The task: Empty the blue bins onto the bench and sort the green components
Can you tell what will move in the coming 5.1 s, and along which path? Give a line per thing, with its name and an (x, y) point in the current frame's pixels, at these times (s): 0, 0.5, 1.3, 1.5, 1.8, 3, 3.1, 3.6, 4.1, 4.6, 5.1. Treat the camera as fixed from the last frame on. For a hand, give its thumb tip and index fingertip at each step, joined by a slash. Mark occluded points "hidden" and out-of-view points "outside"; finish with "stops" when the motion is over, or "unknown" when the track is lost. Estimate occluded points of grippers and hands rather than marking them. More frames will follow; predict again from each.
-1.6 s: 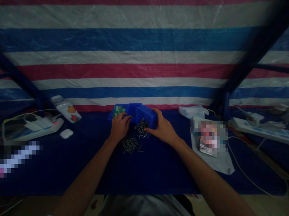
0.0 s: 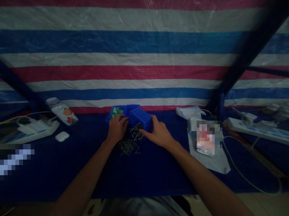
bunch of metal screws: (136, 133) (136, 133) (135, 134) (134, 136) (134, 137) (134, 137) (134, 137) (134, 139) stops

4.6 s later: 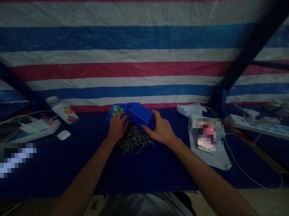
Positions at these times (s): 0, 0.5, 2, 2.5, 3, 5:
blue plastic bin: (141, 115) (141, 115) (136, 120) (134, 125) (140, 119) (152, 111)
right hand: (143, 126)/(149, 110) (143, 127)/(149, 111) (142, 134)/(143, 115) (144, 135)/(141, 117) (144, 131)/(148, 111) (154, 115)/(157, 108)

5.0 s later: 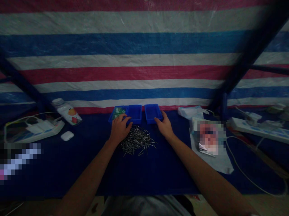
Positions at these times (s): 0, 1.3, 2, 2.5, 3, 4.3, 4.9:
blue plastic bin: (153, 113) (148, 113) (149, 108) stops
blue plastic bin: (118, 113) (119, 114) (122, 109) (150, 121) (157, 123) (152, 119) (144, 123)
bunch of green components: (119, 112) (119, 113) (122, 107) (150, 119) (156, 123) (141, 130) (133, 137)
left hand: (132, 122)/(131, 118) (124, 122)/(118, 120) (126, 119)/(119, 116) (147, 137)/(142, 127) (136, 154)/(131, 128) (139, 152)/(132, 126) (139, 151)/(129, 124)
right hand: (155, 117)/(158, 110) (153, 120)/(155, 113) (152, 118)/(155, 110) (161, 114)/(155, 110) (170, 114)/(169, 111) (147, 123)/(157, 111) (138, 134)/(144, 118)

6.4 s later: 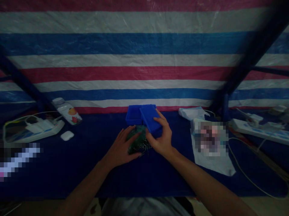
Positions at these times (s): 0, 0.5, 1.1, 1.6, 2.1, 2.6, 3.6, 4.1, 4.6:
blue plastic bin: (151, 119) (160, 114) (154, 119) (153, 119) (147, 123) (112, 111) (119, 115) stops
bunch of green components: (137, 138) (139, 138) (138, 139) (136, 140) (133, 142) (133, 142) (133, 142) (133, 142) (135, 140)
left hand: (140, 153)/(141, 133) (141, 158)/(142, 135) (139, 155)/(140, 134) (136, 155)/(138, 133) (139, 139)/(141, 127) (115, 119)/(107, 117) (117, 125)/(115, 116) (117, 126)/(115, 114) (115, 156)/(113, 132)
right hand: (148, 132)/(153, 118) (155, 126)/(163, 113) (152, 128)/(157, 114) (150, 130)/(155, 116) (160, 113)/(159, 108) (151, 123)/(156, 114) (149, 126)/(152, 118) (149, 127)/(151, 116) (151, 134)/(158, 123)

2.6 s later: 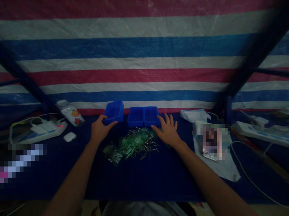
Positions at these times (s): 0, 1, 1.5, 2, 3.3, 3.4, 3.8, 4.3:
blue plastic bin: (114, 113) (121, 117) stops
left hand: (117, 121)/(108, 119) (119, 127)/(116, 117) (119, 128)/(117, 116) (117, 158)/(115, 134) (136, 131)/(137, 117) (138, 124)/(138, 115) (141, 132)/(142, 128) (141, 131)/(142, 128)
right hand: (152, 126)/(158, 116) (150, 128)/(153, 120) (150, 129)/(153, 118) (152, 136)/(159, 125) (141, 141)/(141, 129) (143, 140)/(142, 129) (145, 140)/(140, 135) (146, 138)/(140, 137)

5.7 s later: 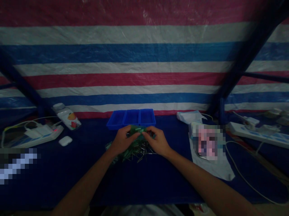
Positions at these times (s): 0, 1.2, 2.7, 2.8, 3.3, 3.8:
left hand: (139, 132)/(139, 132) (139, 135)/(138, 137) (139, 136)/(138, 138) (139, 136)/(139, 137) (136, 138)/(135, 139) (139, 135)/(139, 135)

